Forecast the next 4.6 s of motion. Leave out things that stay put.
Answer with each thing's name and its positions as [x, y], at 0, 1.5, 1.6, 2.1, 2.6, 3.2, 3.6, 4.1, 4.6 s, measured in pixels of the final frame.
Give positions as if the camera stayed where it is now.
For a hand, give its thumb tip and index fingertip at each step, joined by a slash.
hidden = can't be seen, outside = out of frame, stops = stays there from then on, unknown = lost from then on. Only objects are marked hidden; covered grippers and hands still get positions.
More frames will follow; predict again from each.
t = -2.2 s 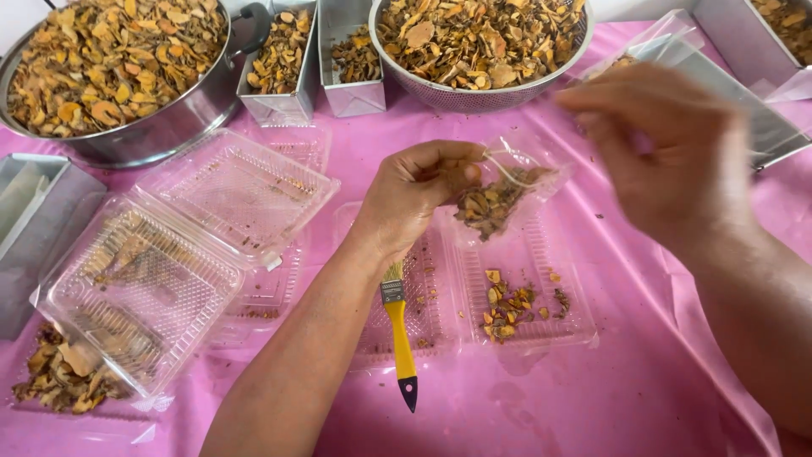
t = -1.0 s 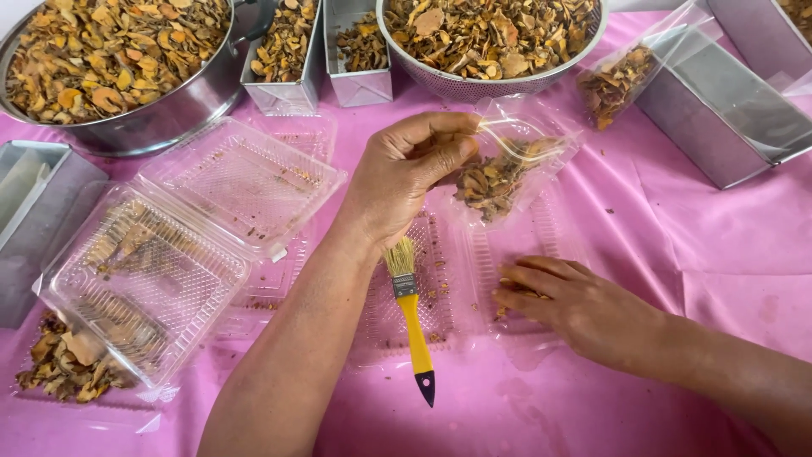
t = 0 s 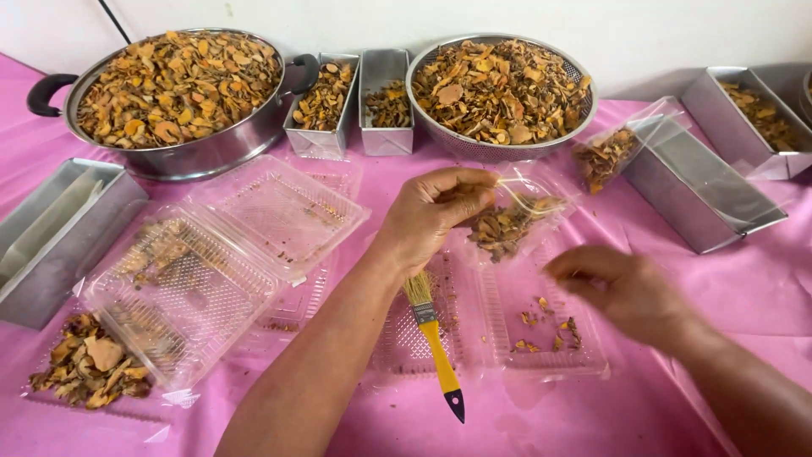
small zip bag of dried slices: [514, 216] [520, 235] [521, 237] [519, 233] [520, 241] [517, 249] [511, 234] [502, 216] [504, 214]
left hand: [488, 201]/[493, 183] [503, 216]/[509, 202] [504, 218]/[509, 205] [501, 215]/[506, 196] [509, 219]/[513, 206] [516, 224]/[521, 215] [495, 211]/[499, 199] [477, 197]/[479, 180] [477, 195]/[480, 177]
right hand: [564, 284]/[546, 274] [568, 182]/[534, 172] [555, 206]/[528, 175] [561, 247]/[551, 218] [545, 262]/[516, 238] [567, 257]/[545, 256] [559, 241]/[540, 222] [562, 359]/[525, 313] [576, 344]/[554, 329]

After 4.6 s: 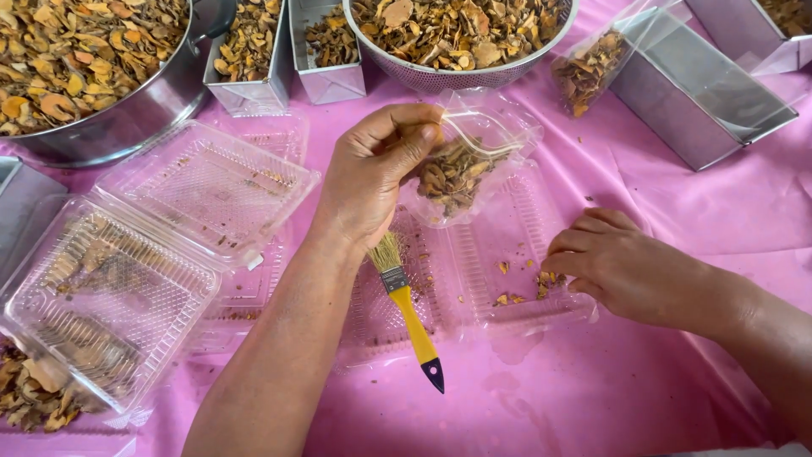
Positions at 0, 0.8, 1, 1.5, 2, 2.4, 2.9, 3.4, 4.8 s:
small zip bag of dried slices: [469, 157] [471, 158] [472, 159] [478, 166] [481, 176] [477, 164] stops
pinch of dried turmeric pieces: [548, 279] [558, 232] [562, 214] [575, 151] hidden hidden hidden hidden hidden
left hand: [433, 137]/[436, 113] [436, 136]/[438, 114] [437, 136]/[439, 114] [452, 145]/[454, 123] [457, 151]/[462, 132] [444, 142]/[444, 118] stops
right hand: [566, 288]/[541, 275] [578, 285]/[545, 300] [570, 283]/[551, 300] [578, 146]/[580, 142] [518, 135]/[503, 104] [554, 263]/[550, 267] [584, 274]/[554, 289] [542, 299]/[496, 305] [538, 291]/[507, 282]

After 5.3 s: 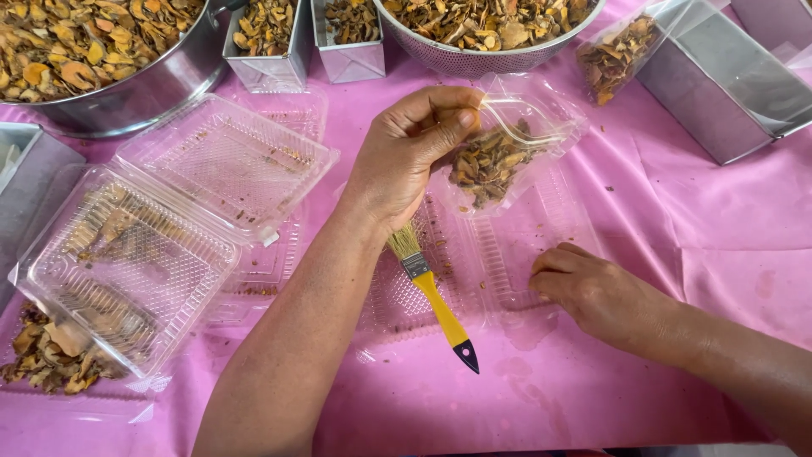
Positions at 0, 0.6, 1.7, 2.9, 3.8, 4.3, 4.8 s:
small zip bag of dried slices: [506, 146] [506, 148] [515, 148] [585, 153] [576, 157] [575, 160] [569, 160]
left hand: [470, 122]/[473, 98] [471, 122]/[475, 96] [475, 136]/[479, 119] [510, 157]/[512, 137] [522, 156]/[520, 148] [524, 155]/[524, 153] [524, 160]/[526, 159]
right hand: [544, 284]/[533, 294] [551, 262]/[555, 270] [538, 149]/[542, 143] [558, 156]/[549, 151] [553, 157]/[554, 118] [544, 164]/[541, 122] [531, 162]/[539, 166]

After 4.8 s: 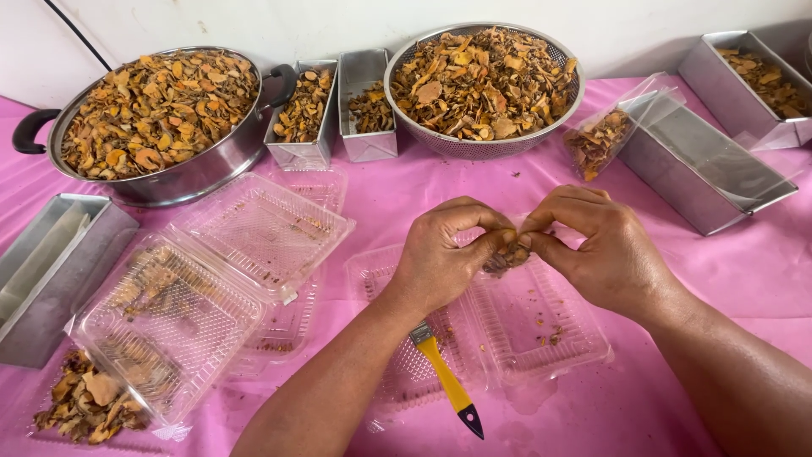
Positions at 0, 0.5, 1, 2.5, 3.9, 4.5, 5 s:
small zip bag of dried slices: [509, 251] [502, 250] [502, 251] [627, 172] [670, 174] stops
yellow-handled brush: [435, 355] [435, 355] [435, 355] [435, 355] [442, 335] [529, 281] [598, 267]
left hand: [511, 234]/[512, 234] [507, 230]/[510, 227] [505, 230]/[505, 221] [489, 222]/[503, 210] [473, 412]/[504, 366] [448, 431]/[479, 405] [483, 396]/[492, 355]
right hand: [517, 236]/[524, 240] [515, 238]/[520, 230] [519, 231]/[524, 230] [669, 149]/[669, 144] [458, 381]/[423, 350] [529, 318]/[487, 274] [597, 311]/[560, 277]

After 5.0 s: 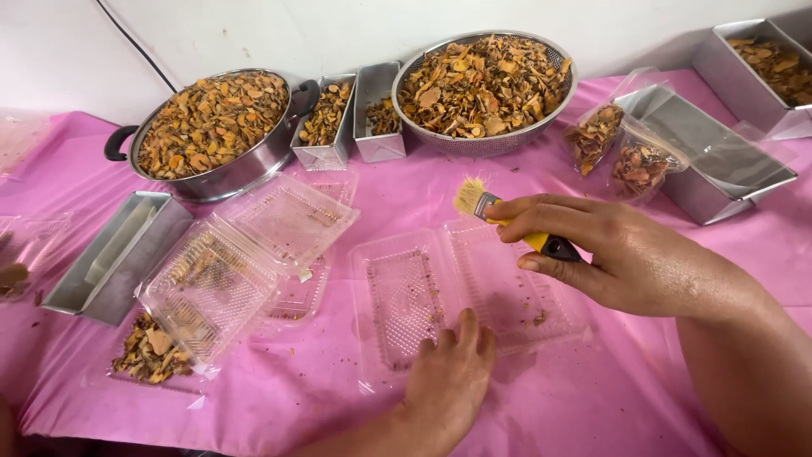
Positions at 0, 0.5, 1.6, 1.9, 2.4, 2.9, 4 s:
yellow-handled brush: [518, 226] [572, 208] [557, 198] [535, 211] [521, 228] [514, 235] [320, 326]
clear plastic clamshell container: [459, 294] [473, 290] [247, 235] [255, 241] [254, 221] [229, 245] [229, 245]
clear plastic clamshell container: [249, 258] [249, 258] [249, 258] [256, 250] [253, 229] [230, 252] [230, 252]
clear clamshell container full of dried slices: [178, 311] [178, 311] [178, 311] [178, 311] [178, 311] [178, 311] [182, 374]
left hand: [471, 366]/[480, 330] [494, 349]/[510, 330] [315, 261]/[303, 257] [298, 287]/[305, 261] [302, 239]/[313, 217] [241, 319]/[227, 274] [266, 431]/[263, 433]
right hand: [526, 267]/[500, 240] [570, 251]/[547, 213] [558, 230]/[548, 199] [533, 243]/[526, 214] [527, 264]/[517, 237] [521, 271]/[508, 238] [359, 348]/[342, 355]

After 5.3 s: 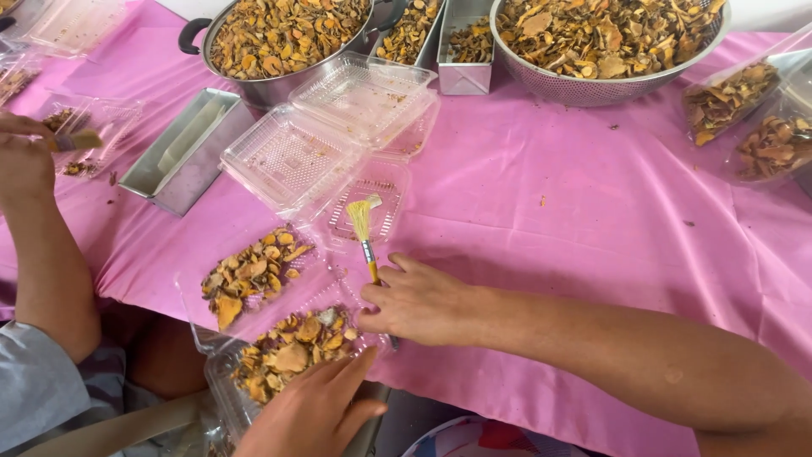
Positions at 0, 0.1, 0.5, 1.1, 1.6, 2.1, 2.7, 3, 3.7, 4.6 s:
yellow-handled brush: [374, 273] [384, 271] [461, 257] [489, 236] [613, 219] [677, 185] [696, 161] [697, 210] [656, 224] [584, 194]
clear clamshell container full of dried slices: [273, 317] [286, 323] [356, 336] [399, 346] [509, 327] [509, 327] [538, 285] [542, 276] [554, 256] [568, 265]
clear plastic clamshell container: [383, 165] [383, 165] [383, 165] [426, 164] [383, 168] [362, 187] [359, 176] stops
left hand: [385, 404]/[376, 346] [336, 415]/[331, 351] [339, 404]/[357, 355] [418, 255]/[425, 244] [323, 252]/[343, 236] [284, 281]/[304, 248] [472, 326]/[498, 293] [497, 325]/[511, 300] [530, 325]/[574, 312] [527, 348]/[585, 324]
right hand: [390, 313]/[373, 318] [409, 313]/[378, 316] [498, 290]/[453, 297] [513, 279]/[491, 276] [654, 254]/[602, 258] [710, 231]/[653, 222] [717, 215]/[678, 193] [749, 248]/[687, 233] [664, 247]/[644, 220] [581, 209]/[566, 187]

